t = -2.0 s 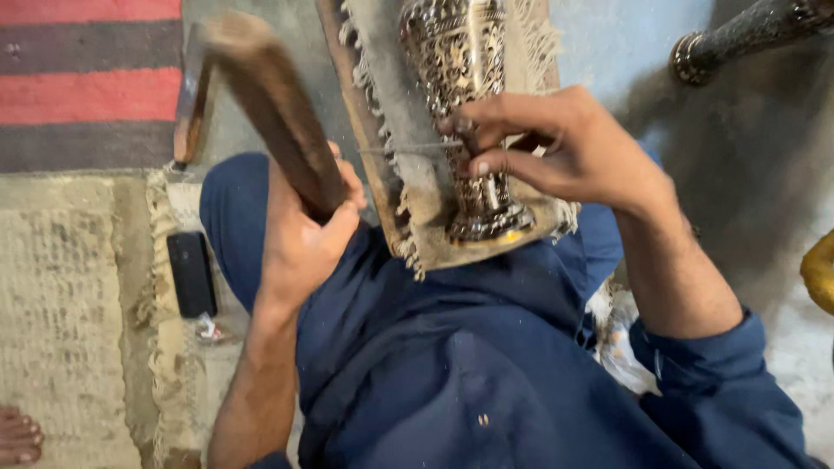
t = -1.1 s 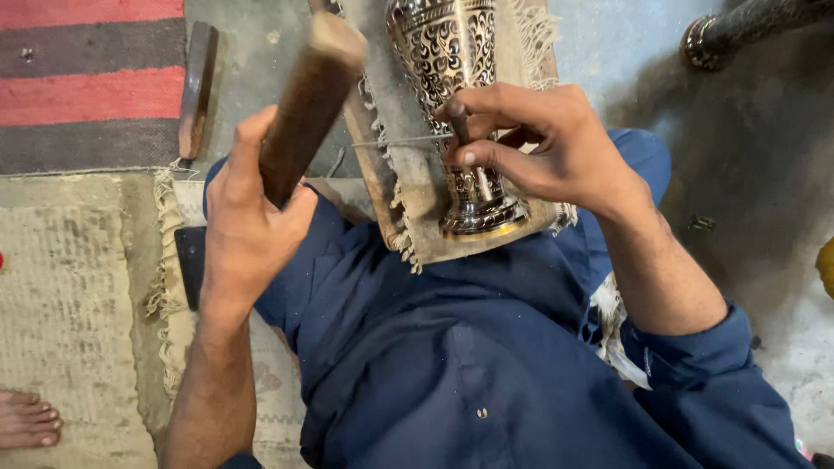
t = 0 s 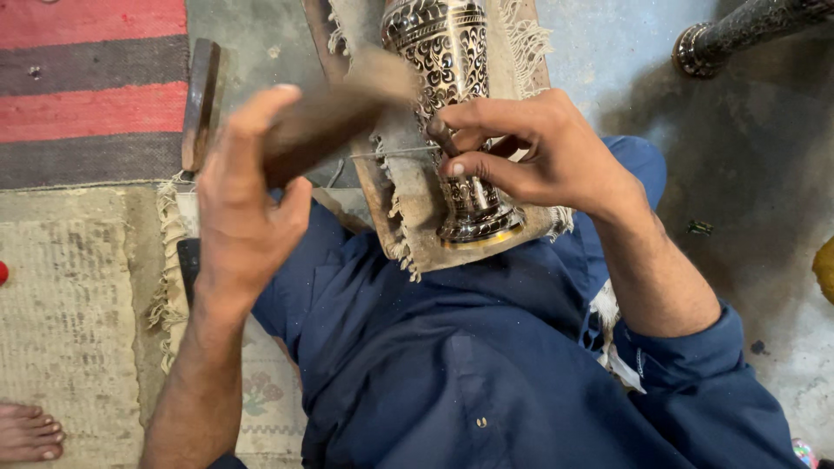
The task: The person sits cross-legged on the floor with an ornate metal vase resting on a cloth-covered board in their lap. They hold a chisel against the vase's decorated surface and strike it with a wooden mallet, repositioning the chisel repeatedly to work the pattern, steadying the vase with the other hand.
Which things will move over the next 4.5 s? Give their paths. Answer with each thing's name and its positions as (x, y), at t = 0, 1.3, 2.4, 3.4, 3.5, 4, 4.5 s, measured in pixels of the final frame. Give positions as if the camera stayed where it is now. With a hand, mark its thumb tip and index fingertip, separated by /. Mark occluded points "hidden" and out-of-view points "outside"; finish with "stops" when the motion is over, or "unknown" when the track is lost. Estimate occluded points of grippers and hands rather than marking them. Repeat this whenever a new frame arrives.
wooden mallet stick: (319, 126) (337, 134) (349, 119) (337, 100) (362, 132) (363, 120) (325, 89)
small metal chisel: (446, 141) (459, 138) (479, 133) (470, 137) stops
left hand: (301, 166)/(279, 91) (295, 183)/(296, 109) (309, 177)/(310, 100) (312, 164)/(310, 79) (305, 162)/(319, 87) (319, 166)/(319, 80) (311, 178)/(334, 87)
right hand: (456, 166)/(441, 115) (469, 168)/(452, 127) (481, 160)/(468, 116) stops

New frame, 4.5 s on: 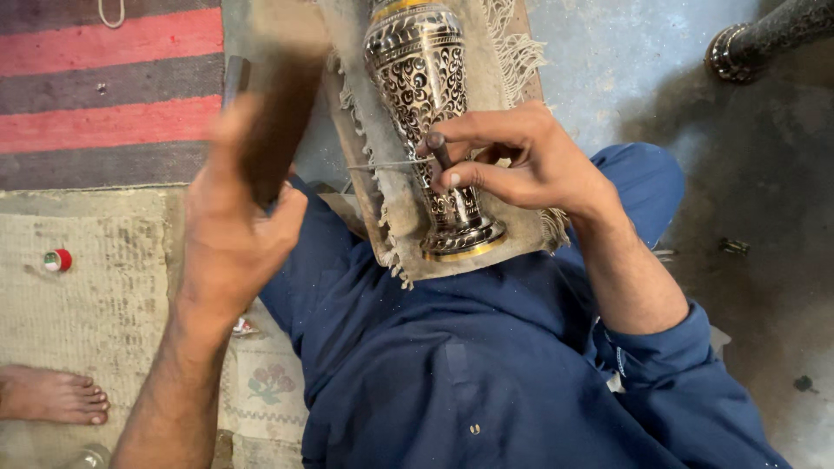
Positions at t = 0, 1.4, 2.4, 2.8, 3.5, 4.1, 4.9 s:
wooden mallet stick: (276, 115) (296, 195) (310, 170) (308, 169) (268, 156) (266, 147) (273, 152)
small metal chisel: (442, 155) (589, 131) (382, 167) (381, 168) (384, 161) stops
left hand: (284, 192)/(290, 111) (507, 249)/(512, 248) (327, 226)/(301, 177) (300, 209)/(261, 149) (293, 209)/(253, 149) (290, 198)/(270, 136) (298, 200)/(255, 135)
right hand: (451, 178)/(434, 134) (573, 143)/(593, 116) (391, 188)/(374, 143) (391, 191)/(373, 151) (394, 186)/(376, 137) stops

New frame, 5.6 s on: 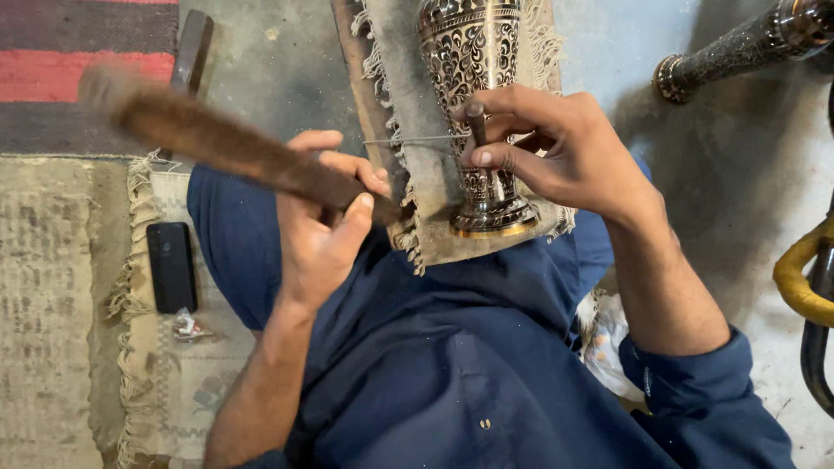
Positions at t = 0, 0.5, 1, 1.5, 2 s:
wooden mallet stick: (248, 150) (367, 145) (342, 131) (357, 108) (359, 124)
left hand: (366, 195)/(326, 139) (329, 184)/(338, 109) (324, 183)/(317, 110) (319, 169)/(329, 90) (328, 165)/(331, 87)

